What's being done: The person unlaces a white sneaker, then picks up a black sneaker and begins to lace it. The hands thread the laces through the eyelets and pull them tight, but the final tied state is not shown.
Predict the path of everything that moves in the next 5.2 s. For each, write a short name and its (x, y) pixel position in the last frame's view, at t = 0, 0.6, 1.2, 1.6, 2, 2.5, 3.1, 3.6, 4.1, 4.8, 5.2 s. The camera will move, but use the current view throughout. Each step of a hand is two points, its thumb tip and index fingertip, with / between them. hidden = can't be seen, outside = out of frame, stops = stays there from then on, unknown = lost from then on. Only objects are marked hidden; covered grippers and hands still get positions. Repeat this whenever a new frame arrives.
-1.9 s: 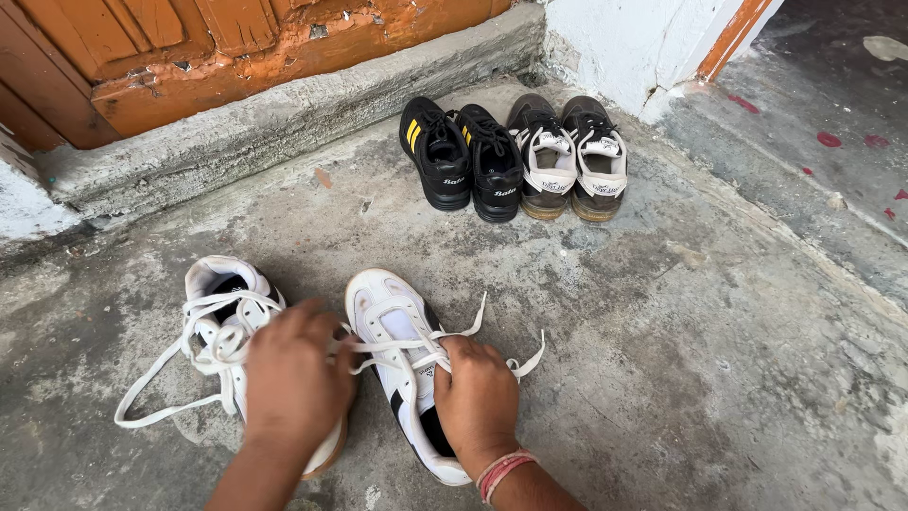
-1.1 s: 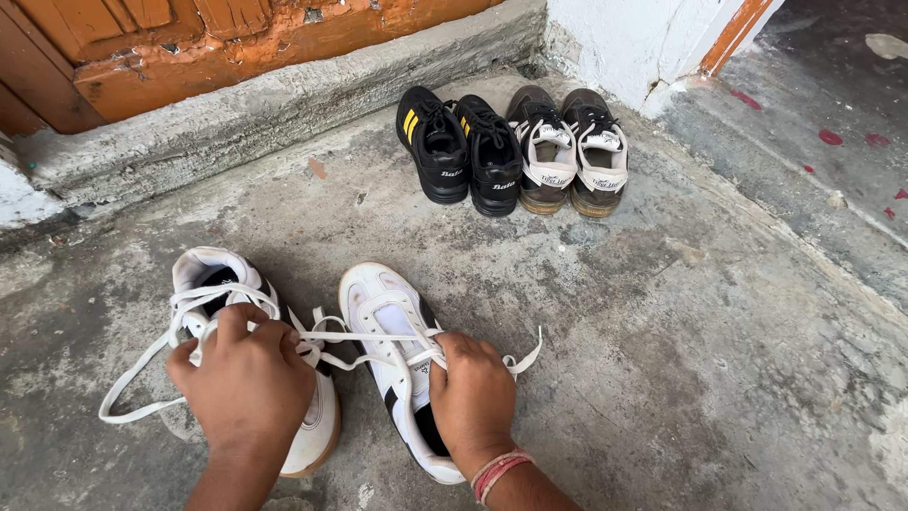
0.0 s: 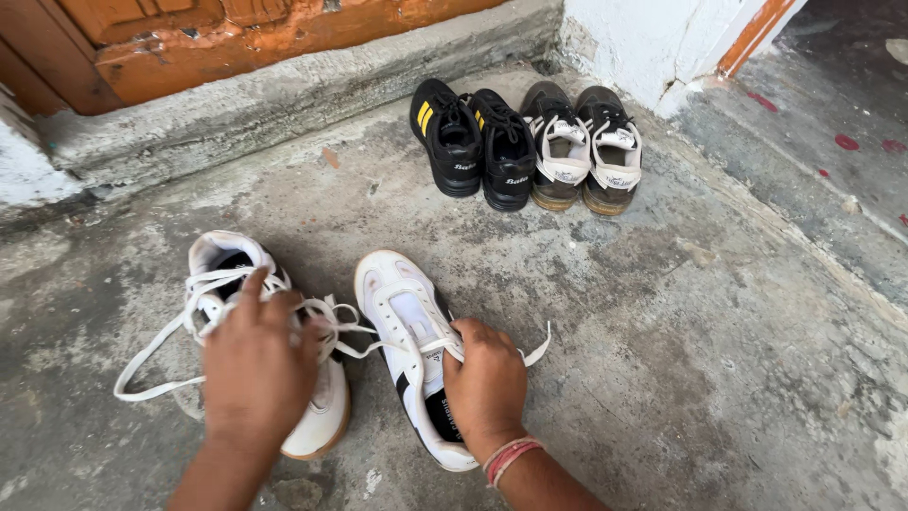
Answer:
white sneaker: (417, 358) (419, 365) (429, 350) (430, 366) (427, 382) (423, 376) (426, 381) (417, 388) stops
white shoelace: (366, 341) (398, 348) (436, 351) (411, 351) (385, 367) (415, 375) (428, 373) (389, 388) (426, 362) (436, 358) (387, 386)
left hand: (318, 322)/(291, 301) (436, 394)/(414, 343) (428, 382)/(415, 327) (408, 408)/(390, 389) (409, 387)/(389, 397) (400, 393)/(388, 392) (399, 400)/(384, 403) (390, 403)/(379, 409) stops
right hand: (449, 347)/(456, 323) (439, 364)/(433, 364) (506, 373)/(484, 349) (458, 374)/(463, 359) (433, 372)/(431, 375) (443, 366)/(464, 352) (473, 372)/(477, 368) (406, 387)/(415, 382) (457, 346)/(467, 326) (487, 338)/(490, 331) (411, 394)/(409, 387)

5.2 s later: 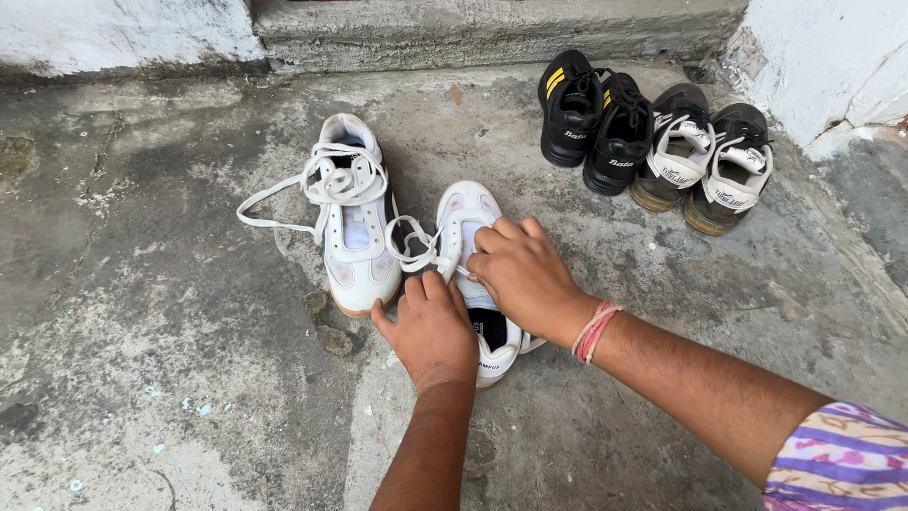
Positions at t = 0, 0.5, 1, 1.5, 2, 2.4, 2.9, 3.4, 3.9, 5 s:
white shoelace: (457, 267) (508, 263) (460, 270) (497, 262) (506, 273) (465, 270) (521, 267) (463, 275) (518, 270) (460, 273)
right hand: (474, 278)/(473, 275) (567, 259)/(567, 252) (482, 275)/(484, 275) (496, 264)/(497, 235) (518, 274)/(537, 278) (465, 288)/(466, 269) (547, 256)/(558, 263) (476, 283)/(468, 279) (534, 253)/(532, 222) (460, 286)/(465, 270)

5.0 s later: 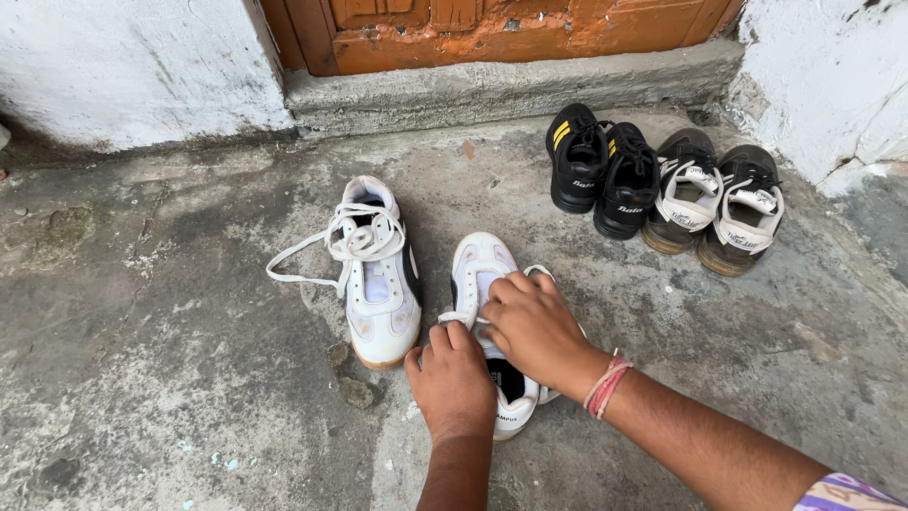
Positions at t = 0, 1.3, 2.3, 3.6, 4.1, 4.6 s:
white shoelace: (482, 324) (572, 324) (551, 339) (514, 346) (548, 354) (505, 354)
left hand: (467, 342)/(460, 338) (471, 339)/(463, 339) (492, 365)/(486, 351) (414, 385)/(397, 377) (505, 345)/(506, 329) (400, 379)/(414, 363)
right hand: (483, 336)/(487, 320) (599, 218)/(593, 172) (548, 335)/(510, 326) (518, 314)/(511, 316) stops

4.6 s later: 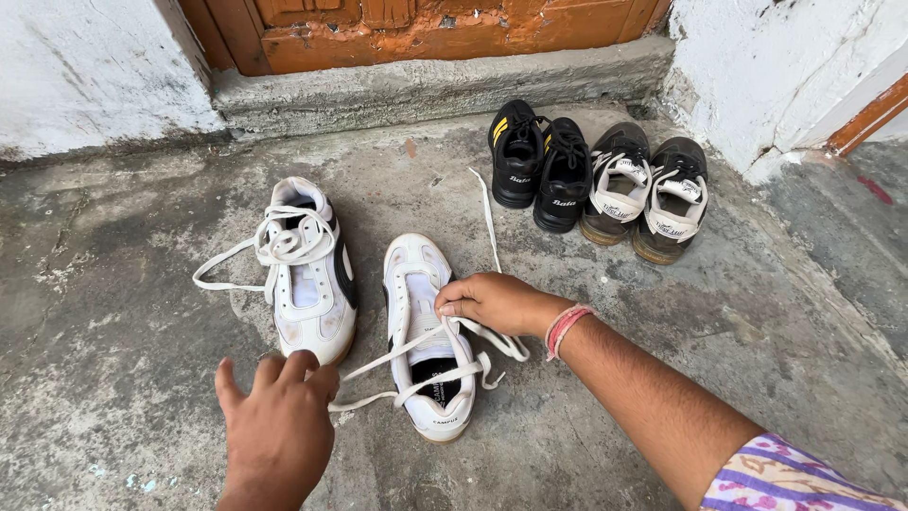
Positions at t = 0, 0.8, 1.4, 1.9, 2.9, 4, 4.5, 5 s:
white shoelace: (426, 358) (429, 356) (414, 371) (390, 368) (381, 368) (400, 355) (427, 359) (415, 372)
left hand: (313, 392)/(332, 373) (361, 374)/(379, 349) (423, 347)/(425, 331) (326, 392)/(336, 368) (294, 405)/(303, 411) (372, 342)/(357, 315) (391, 364)/(401, 356) (424, 335)/(417, 302)

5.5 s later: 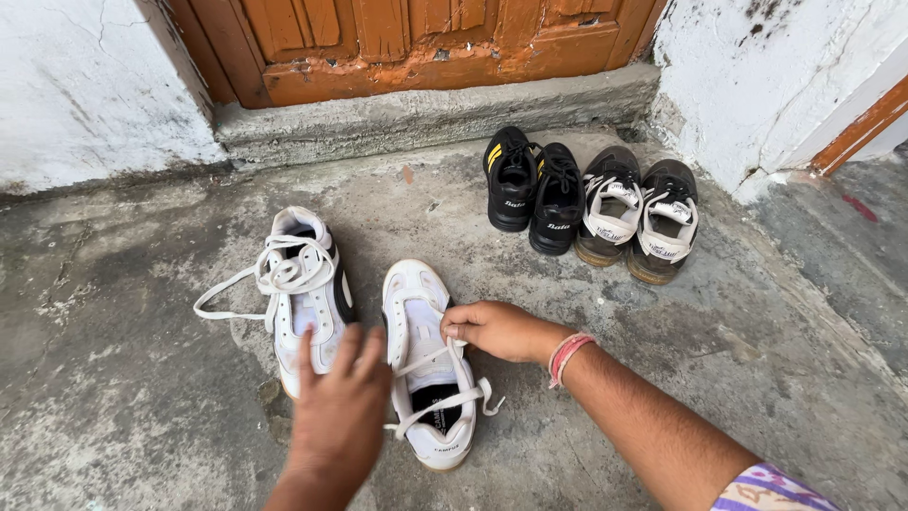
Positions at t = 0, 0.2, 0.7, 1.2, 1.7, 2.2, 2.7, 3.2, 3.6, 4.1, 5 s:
white sneaker: (427, 363) (427, 361) (419, 365) (419, 365) (419, 365) (419, 365) (422, 281) (396, 267) (335, 281) (304, 272) (291, 288)
white sneaker: (305, 305) (305, 305) (305, 305) (305, 305) (305, 305) (305, 305) (305, 305) (323, 278) (254, 287) (215, 296) (215, 296)
white shoelace: (409, 386) (381, 398) (350, 425) (375, 407) (419, 265) (288, 236) stops
left hand: (368, 397)/(381, 369) (338, 398)/(358, 373) (329, 414)/(328, 405) (388, 432)/(391, 411) (419, 210)/(431, 220) (421, 384)/(376, 343) (389, 336)/(379, 304) (388, 331)/(322, 271) (323, 331)/(245, 282) (351, 262)/(307, 230) (418, 282)/(406, 250)
right hand: (444, 333)/(441, 342) (446, 333)/(442, 341) (454, 340)/(434, 325) (484, 390)/(489, 392) (447, 319)/(433, 300) (457, 389)/(479, 346) (470, 315)/(466, 307) (440, 302)/(446, 261) (380, 311)/(373, 269) (389, 293)/(390, 280) (508, 224)/(509, 211)

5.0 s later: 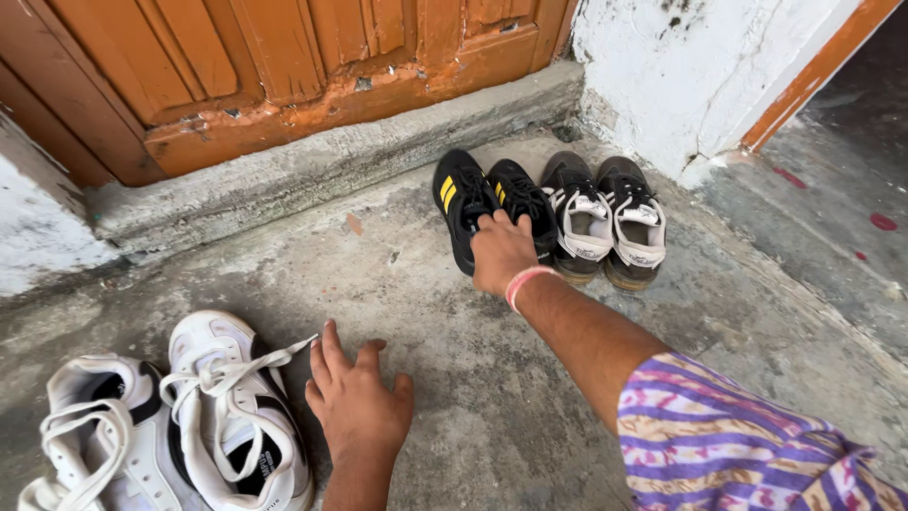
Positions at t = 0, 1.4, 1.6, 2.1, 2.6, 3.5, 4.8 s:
black sneaker with yellow stripes: (465, 207) (479, 440) (476, 444) (484, 446) (478, 442) (475, 444) (471, 440)
left hand: (401, 383)/(377, 343) (484, 430)/(470, 419) (470, 424)/(464, 423) (437, 367)/(450, 382) (487, 425)/(482, 420) (460, 373)/(444, 371) (452, 409)/(439, 414)
right hand: (489, 277)/(486, 260) (516, 429)/(509, 406) (508, 439)/(507, 409) (511, 441)/(508, 411) (508, 443)/(505, 409) (495, 448)/(511, 411) (561, 431)/(545, 409)

